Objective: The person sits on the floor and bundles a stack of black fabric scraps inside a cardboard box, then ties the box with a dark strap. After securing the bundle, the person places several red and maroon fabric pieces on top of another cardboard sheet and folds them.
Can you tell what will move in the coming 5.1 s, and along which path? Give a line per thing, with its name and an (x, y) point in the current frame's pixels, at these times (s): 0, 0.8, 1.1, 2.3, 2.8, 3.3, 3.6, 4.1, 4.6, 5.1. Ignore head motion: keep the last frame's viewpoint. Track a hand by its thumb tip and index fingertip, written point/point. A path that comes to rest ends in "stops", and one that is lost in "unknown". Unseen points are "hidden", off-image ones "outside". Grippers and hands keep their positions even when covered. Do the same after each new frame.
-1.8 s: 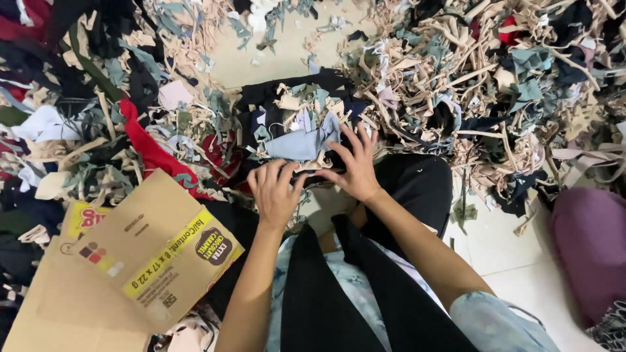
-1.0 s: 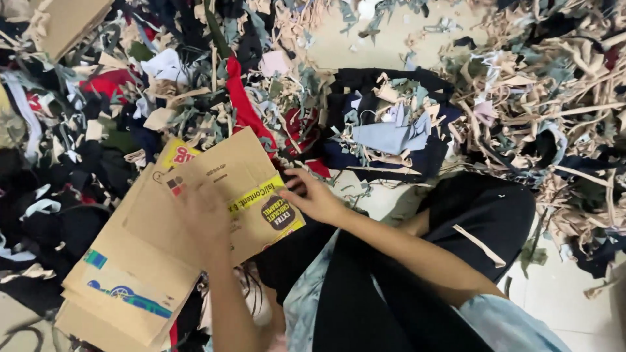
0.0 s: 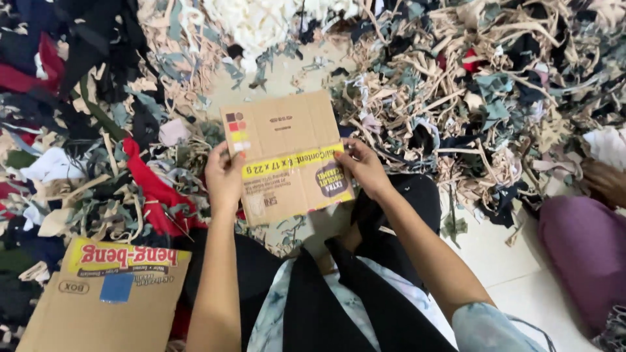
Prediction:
cardboard piece with yellow stripe: (287, 156) (286, 148) (275, 145) (265, 142) (265, 143) (266, 144) (264, 138) (267, 141) (271, 147) (272, 154)
dark tying strap: hidden hidden hidden hidden hidden hidden (209, 134) (209, 134) (206, 141) (218, 153)
left hand: (243, 154)/(228, 143) (251, 148)/(231, 133) (245, 142)/(225, 126) (217, 176)/(210, 174) (174, 171)/(170, 169) (217, 163)/(220, 159) (161, 139)/(144, 132) (197, 153)/(195, 141) (213, 177)/(209, 171) (235, 184)/(228, 184)
right hand: (336, 156)/(338, 143) (332, 149)/(338, 133) (278, 138)/(278, 110) (258, 148)/(254, 122) (260, 148)/(257, 123) (263, 151)/(259, 125) (266, 147)/(264, 121) (268, 152)/(266, 128) (267, 160)/(264, 134) (264, 166)/(261, 142)

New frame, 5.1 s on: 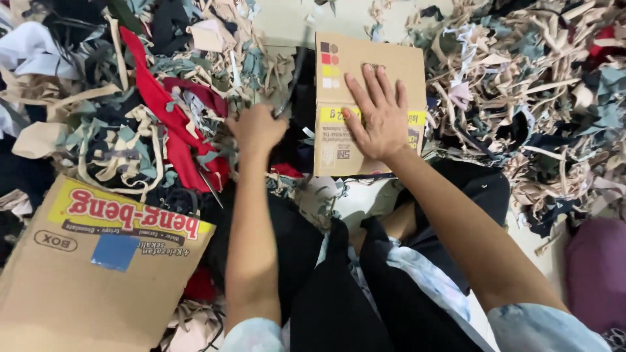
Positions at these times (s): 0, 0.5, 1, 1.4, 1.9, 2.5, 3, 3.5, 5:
cardboard piece with yellow stripe: (370, 106) (372, 106) (388, 113) (403, 117) (409, 117) (408, 113) (420, 107) (422, 99) (408, 124)
dark tying strap: (291, 83) (300, 97) (312, 118) (291, 130) (280, 136) (378, 117) (467, 85) (476, 75) (454, 106)
left hand: (287, 119)/(275, 115) (169, 94)/(146, 49) (243, 128)/(240, 114) (87, 116)/(45, 99) (257, 109)/(258, 121) (307, 104)/(303, 98) (378, 96)/(372, 85) (377, 95)/(373, 84) (386, 105)/(380, 95)
right hand: (342, 112)/(346, 76) (343, 112)/(348, 76) (349, 116)/(353, 80) (352, 121)/(353, 85) (358, 121)/(362, 88) (354, 120)/(357, 88) (426, 113)/(440, 84) (442, 106)/(434, 102) (494, 155)/(497, 152)

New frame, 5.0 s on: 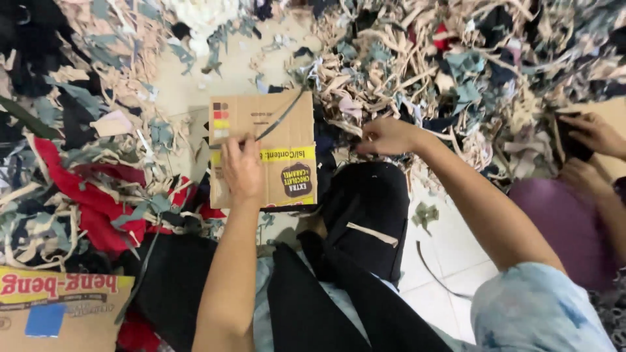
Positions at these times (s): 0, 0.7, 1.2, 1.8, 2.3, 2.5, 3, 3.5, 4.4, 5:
cardboard piece with yellow stripe: (262, 149) (272, 157) (250, 160) (226, 169) (233, 167) (236, 172) (234, 178) stops
dark tying strap: (274, 125) (263, 112) (170, 123) (212, 141) (240, 161) (229, 152) (203, 155) (217, 161) (223, 129) (227, 131)
left hand: (260, 141)/(252, 135) (254, 138)/(249, 136) (187, 150)/(186, 151) (202, 165)/(203, 160) (241, 173)/(219, 159) (215, 164)/(212, 158) (214, 160)/(204, 161) (214, 157)/(217, 147) (226, 126)/(211, 124) (215, 155)/(218, 143)
right hand: (359, 151)/(368, 148) (327, 140)/(341, 142) (270, 162)/(293, 140) (311, 135)/(308, 125) (349, 116)/(336, 114) (331, 149)/(305, 165) (203, 173)/(200, 164) (278, 99)/(264, 97) (223, 139)/(224, 135) (217, 129)/(224, 133)

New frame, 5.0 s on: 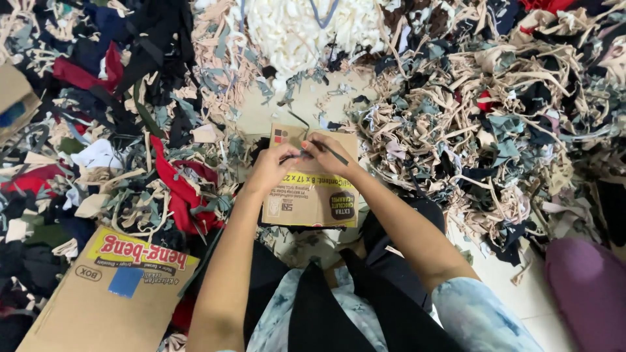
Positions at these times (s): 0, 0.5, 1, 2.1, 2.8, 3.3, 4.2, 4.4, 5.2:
dark tying strap: (308, 147) (306, 162) (304, 171) (297, 174) (298, 171) (300, 169) (309, 173) (314, 171) (307, 166)
left hand: (295, 163)/(299, 155) (301, 203)/(293, 192) (274, 191)/(265, 186) (215, 179)/(212, 179) (199, 178)/(173, 173) (262, 169)/(259, 169) (288, 168)/(292, 164) (307, 175)/(312, 177) (299, 170)/(300, 167)
right hand: (301, 144)/(304, 149) (300, 156)/(303, 161) (307, 161)/(308, 162) (329, 175)/(334, 180) (327, 174)/(332, 178) (328, 173)/(333, 176) (330, 174)/(336, 176) (330, 171)/(336, 174) (318, 164)/(320, 169)

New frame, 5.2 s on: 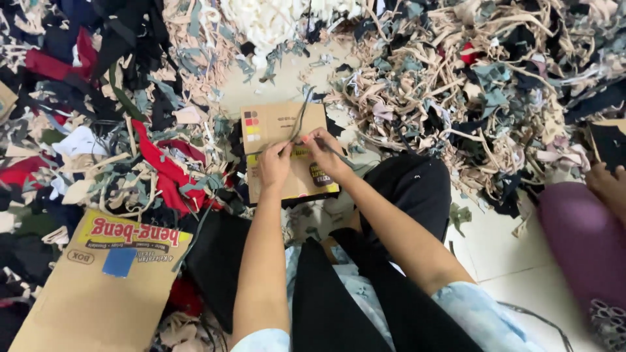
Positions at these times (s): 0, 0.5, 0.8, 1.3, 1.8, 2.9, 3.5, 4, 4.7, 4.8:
dark tying strap: (295, 140) (291, 148) (287, 146) (289, 142) (285, 147) (292, 145) (292, 149) (287, 156) (297, 151) (298, 154)
left hand: (289, 146)/(291, 144) (292, 155)/(294, 158) (289, 150)/(289, 146) (288, 148)/(270, 145) (283, 155)/(287, 152) (288, 154)/(281, 146) (263, 155)/(264, 158) (257, 155)/(257, 154) (285, 154)/(286, 151) (290, 150)/(291, 148)
right hand: (303, 135)/(307, 141) (285, 145)/(288, 135) (290, 151)/(292, 143) (298, 142)/(299, 145) (289, 148)/(292, 150) (295, 146)/(302, 144) (308, 137)/(310, 138) (309, 152)/(311, 151) stops

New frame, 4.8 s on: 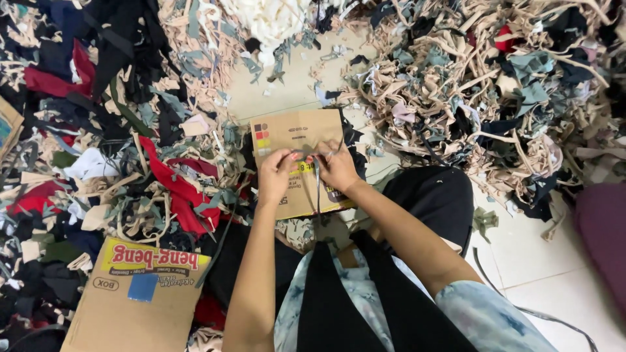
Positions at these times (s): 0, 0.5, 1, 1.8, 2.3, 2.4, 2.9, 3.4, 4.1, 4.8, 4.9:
dark tying strap: (303, 158) (304, 157) (296, 154) (295, 159) (294, 159) (294, 159) (294, 156) (296, 155) (299, 161) (300, 138) (300, 138)
left hand: (294, 156)/(295, 152) (300, 160)/(300, 156) (294, 156)/(295, 151) (297, 165)/(285, 163) (298, 165)/(285, 163) (298, 164)/(285, 166) (294, 164)/(294, 161) (300, 164)/(296, 164) (303, 178)/(304, 181) (308, 167)/(297, 146) (308, 166)/(296, 146)
right hand: (316, 156)/(318, 157) (306, 151)/(313, 154) (294, 164)/(296, 150) (301, 160)/(296, 159) (301, 160)/(296, 160) (302, 160)/(297, 160) (296, 159)/(297, 161) (299, 161)/(294, 161) (301, 150)/(298, 147) (314, 165)/(305, 141) (314, 166)/(306, 142)

